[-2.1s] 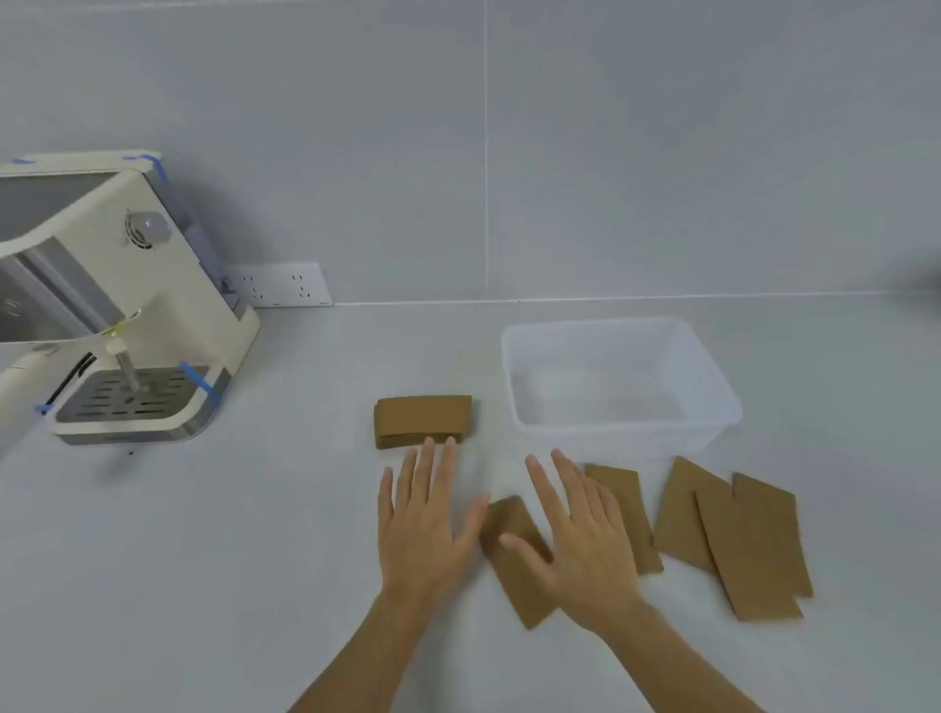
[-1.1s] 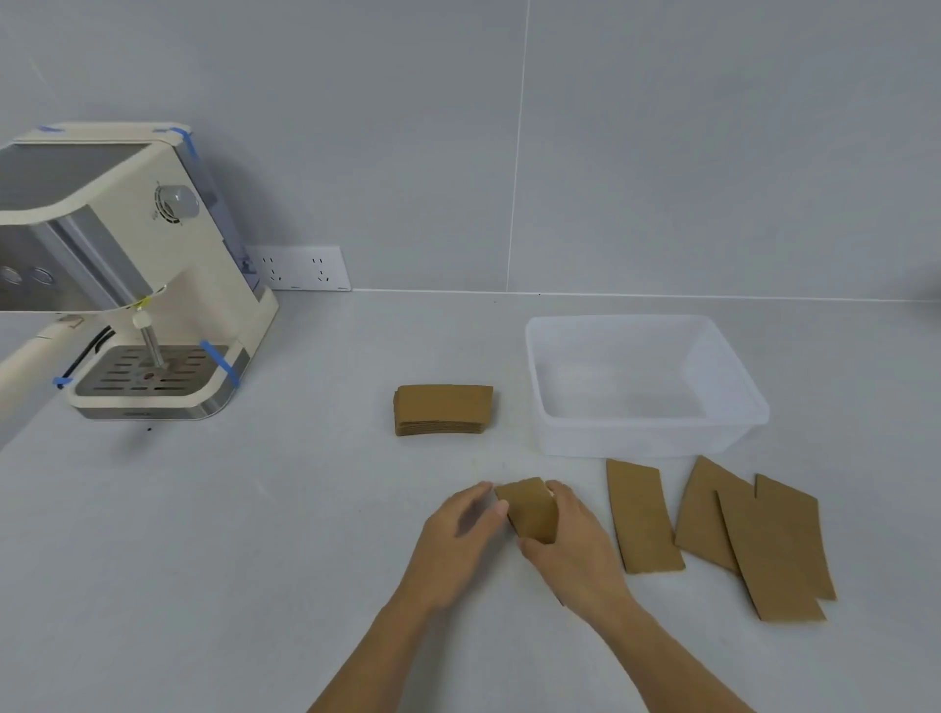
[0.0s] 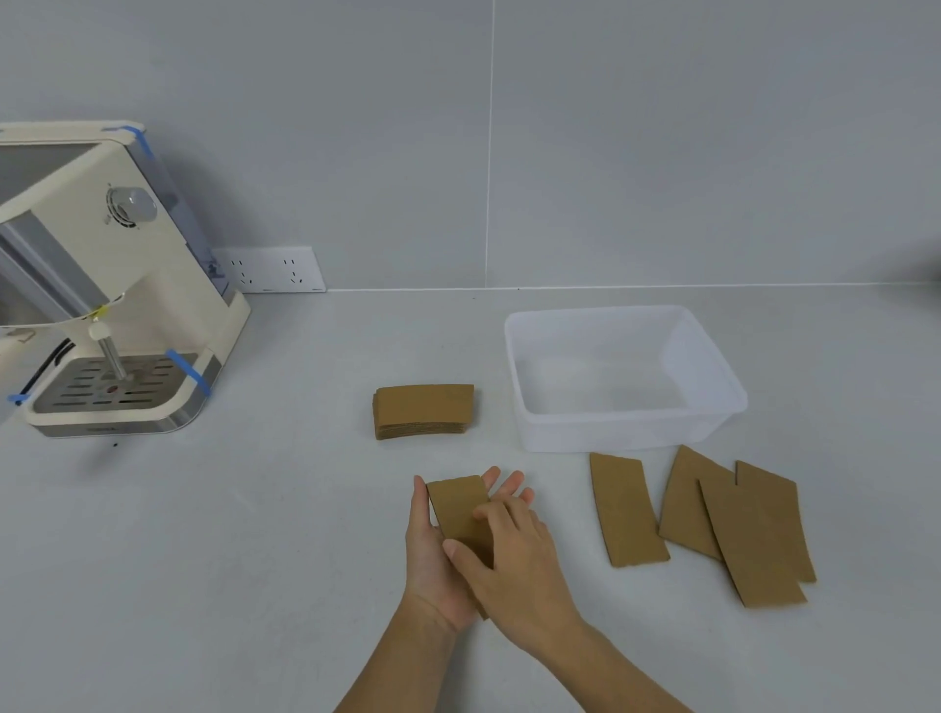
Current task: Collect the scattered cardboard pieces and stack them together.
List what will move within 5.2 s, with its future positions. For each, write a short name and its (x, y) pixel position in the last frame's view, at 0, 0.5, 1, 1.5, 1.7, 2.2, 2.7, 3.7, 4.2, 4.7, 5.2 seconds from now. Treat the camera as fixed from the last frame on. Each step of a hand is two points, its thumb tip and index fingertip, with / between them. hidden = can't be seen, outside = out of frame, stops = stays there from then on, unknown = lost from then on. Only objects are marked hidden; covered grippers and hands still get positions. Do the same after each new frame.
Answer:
brown cardboard piece: (468, 537) (487, 541) (506, 542) (503, 545) (501, 541) (489, 548) hidden hidden hidden hidden hidden
brown cardboard piece: (626, 510) (626, 510) (621, 497) (603, 510) (594, 497) (521, 515) (533, 538) (608, 550) (616, 541) hidden hidden
brown cardboard piece: (750, 544) (750, 544) (750, 544) (750, 544) (750, 544) (750, 544) (750, 544) (745, 540) (717, 521) (573, 517) (538, 537)
left hand: (426, 475)/(503, 474) (439, 470)/(512, 472) (456, 470)/(527, 472) (451, 472)/(522, 474) (447, 470)/(519, 471) (450, 473)/(531, 482) (510, 478)/(563, 486) (580, 473)/(621, 484) (583, 467)/(619, 472) (524, 463)/(582, 471) (515, 484)/(540, 470)
right hand: (447, 535)/(468, 505) (568, 470)/(585, 455) (584, 504)/(625, 460) (587, 513)/(603, 488) (572, 498)/(592, 474) (496, 512)/(516, 488) (508, 535)/(526, 522) (711, 541)/(752, 519) (697, 524)/(710, 515) (559, 534)/(568, 497) (528, 558)/(532, 516)

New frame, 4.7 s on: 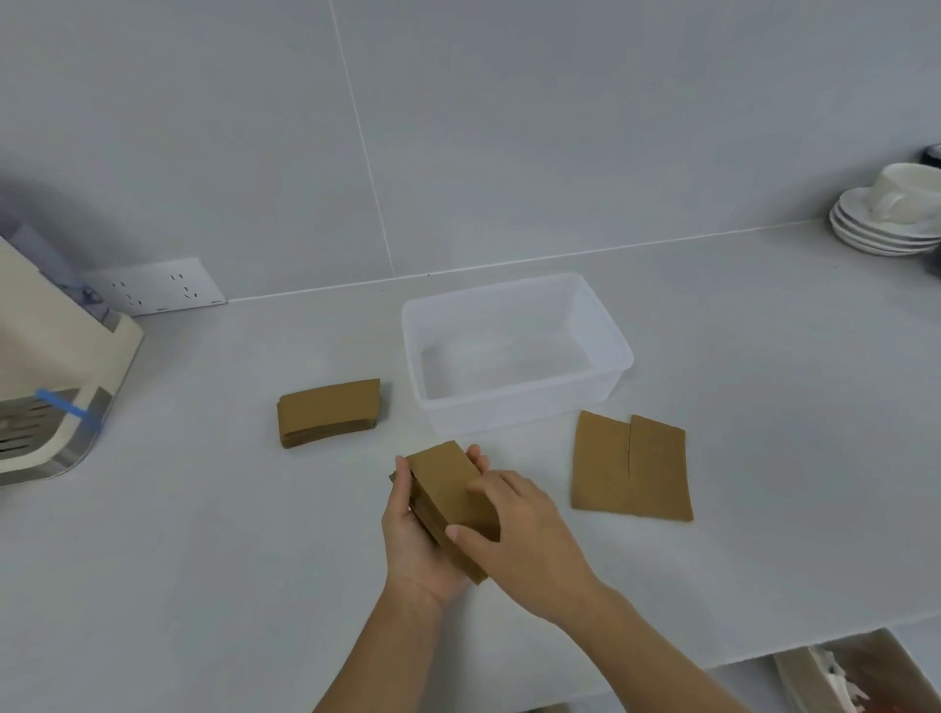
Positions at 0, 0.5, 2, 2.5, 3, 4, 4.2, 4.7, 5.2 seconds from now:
brown cardboard piece: (459, 497) (429, 522) (516, 530) (530, 517) hidden hidden hidden hidden hidden
brown cardboard piece: (660, 469) (660, 469) (666, 461) (632, 451) (490, 499) (470, 524) (467, 526) (469, 524) (444, 525)
brown cardboard piece: (601, 463) (601, 463) (601, 463) (601, 463) (601, 463) (597, 453) (597, 454) (585, 465) (465, 477)
left hand: (411, 451)/(476, 449) (405, 473)/(440, 454) (496, 472)/(510, 459) (492, 454)/(519, 447) (458, 461)/(505, 456) (446, 470)/(462, 454) (446, 472)/(462, 457) (448, 470)/(465, 456) (422, 464)/(462, 458)
right hand: (448, 515)/(462, 477) (422, 543)/(430, 502) (642, 470)/(691, 448) (621, 464)/(647, 434) (485, 519)/(493, 476) (554, 464)/(605, 440) (564, 471)/(634, 434) (577, 494)/(607, 451) (462, 510)/(470, 456)

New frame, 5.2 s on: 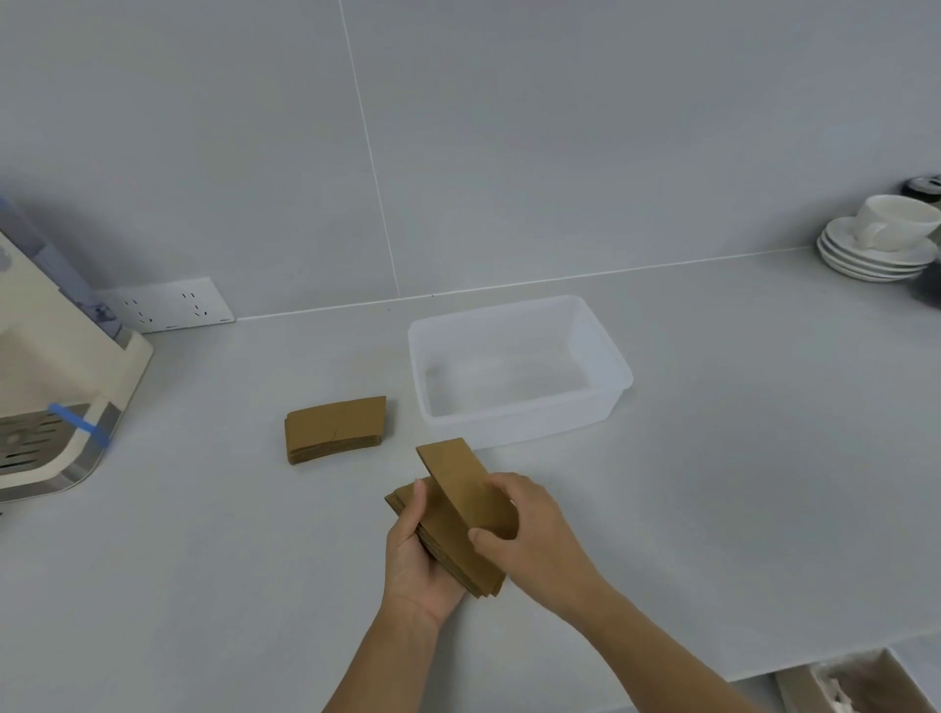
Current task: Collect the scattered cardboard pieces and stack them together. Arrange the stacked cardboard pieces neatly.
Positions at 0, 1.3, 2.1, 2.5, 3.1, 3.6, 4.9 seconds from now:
brown cardboard piece: (470, 492) (440, 541) (469, 567) (455, 509) (393, 444) (326, 405) (326, 412)
left hand: (430, 479)/(467, 474) (427, 497)/(444, 479) (496, 543)/(513, 504) (457, 504)/(478, 472) (371, 471)/(365, 442) (298, 421)/(301, 406) (299, 419)/(291, 423)
right hand: (469, 525)/(476, 472) (442, 557)/(437, 530) (463, 517)/(444, 495) (464, 472)/(459, 447) (417, 423)/(423, 401) (360, 392)/(365, 377) (360, 401)/(373, 405)

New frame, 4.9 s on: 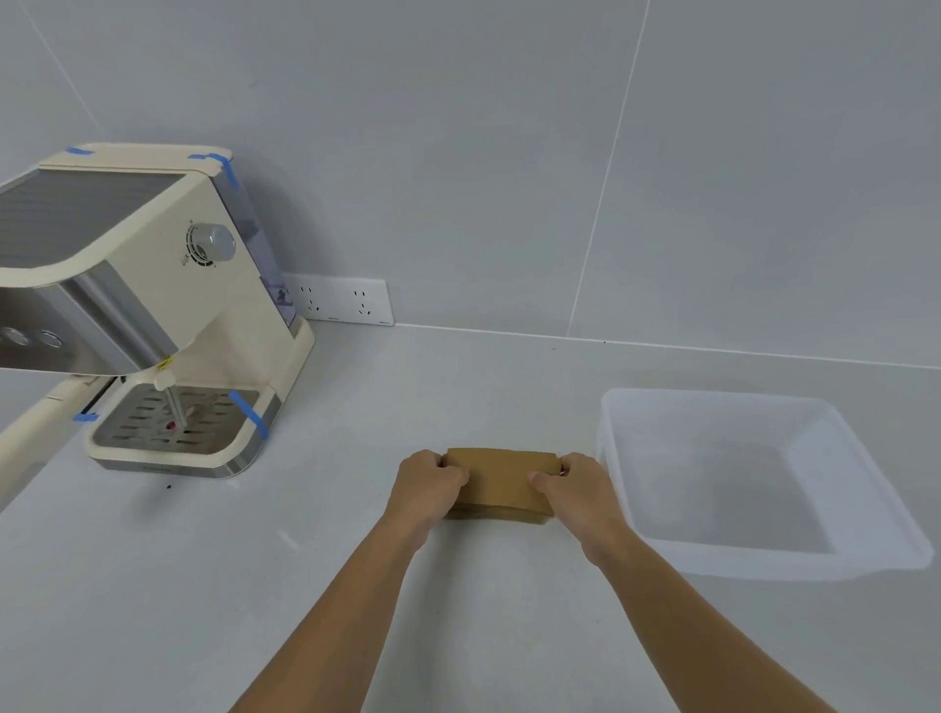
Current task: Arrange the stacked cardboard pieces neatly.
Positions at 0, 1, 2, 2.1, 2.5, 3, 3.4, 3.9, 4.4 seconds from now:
stack of brown cardboard pieces: (500, 509) (502, 510) (496, 532) (497, 533) (507, 548) (506, 553) (504, 555) (493, 561) (500, 559)
left hand: (461, 471)/(452, 473) (494, 531)/(456, 479) (452, 481)/(465, 475) (446, 479)/(468, 479) (464, 506)/(473, 482) (466, 509)/(469, 480) (460, 507)/(478, 492) (481, 593)/(470, 528) (478, 578)/(465, 530)
right hand: (532, 469)/(542, 474) (510, 527)/(532, 491) (524, 490)/(517, 513) (528, 490)/(519, 508) (543, 510)/(544, 490) (547, 512)/(550, 487) (548, 522)/(543, 507) (548, 524)/(533, 536) (522, 537)/(530, 522)

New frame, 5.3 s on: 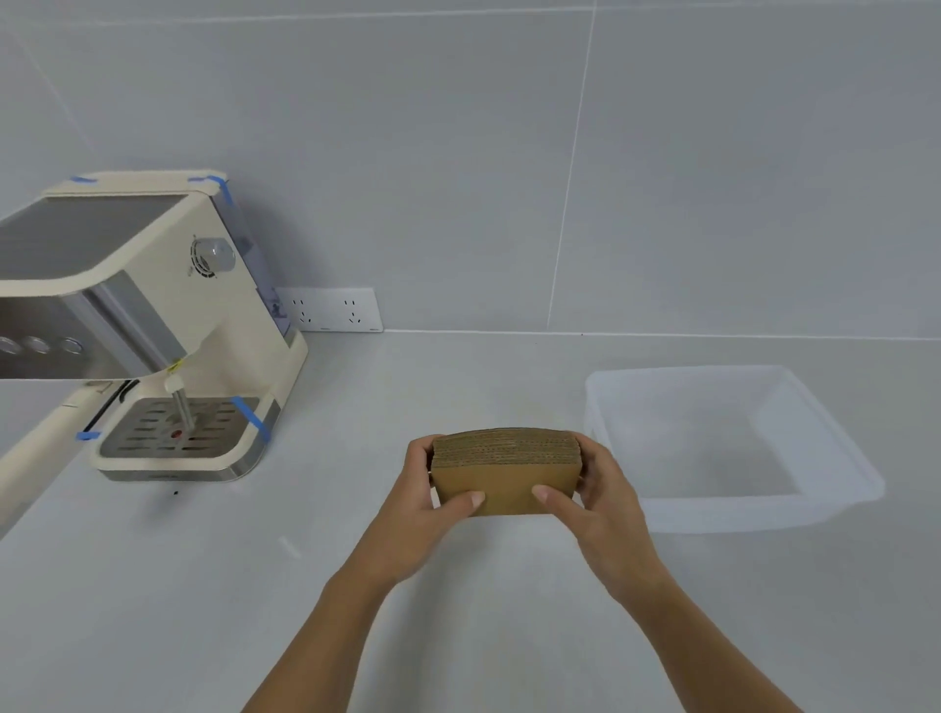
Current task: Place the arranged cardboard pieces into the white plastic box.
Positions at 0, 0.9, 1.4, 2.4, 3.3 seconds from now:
stack of brown cardboard pieces: (506, 470) (718, 397) (702, 426) (670, 425) (670, 426)
left hand: (481, 494)/(461, 442) (694, 395)/(657, 362) (679, 418)/(663, 420) (643, 414)/(620, 417) (635, 424)/(627, 424)
right hand: (533, 490)/(554, 437) (749, 399)/(761, 363) (732, 421)/(724, 413) (701, 419)/(696, 412) (698, 414)/(697, 411)

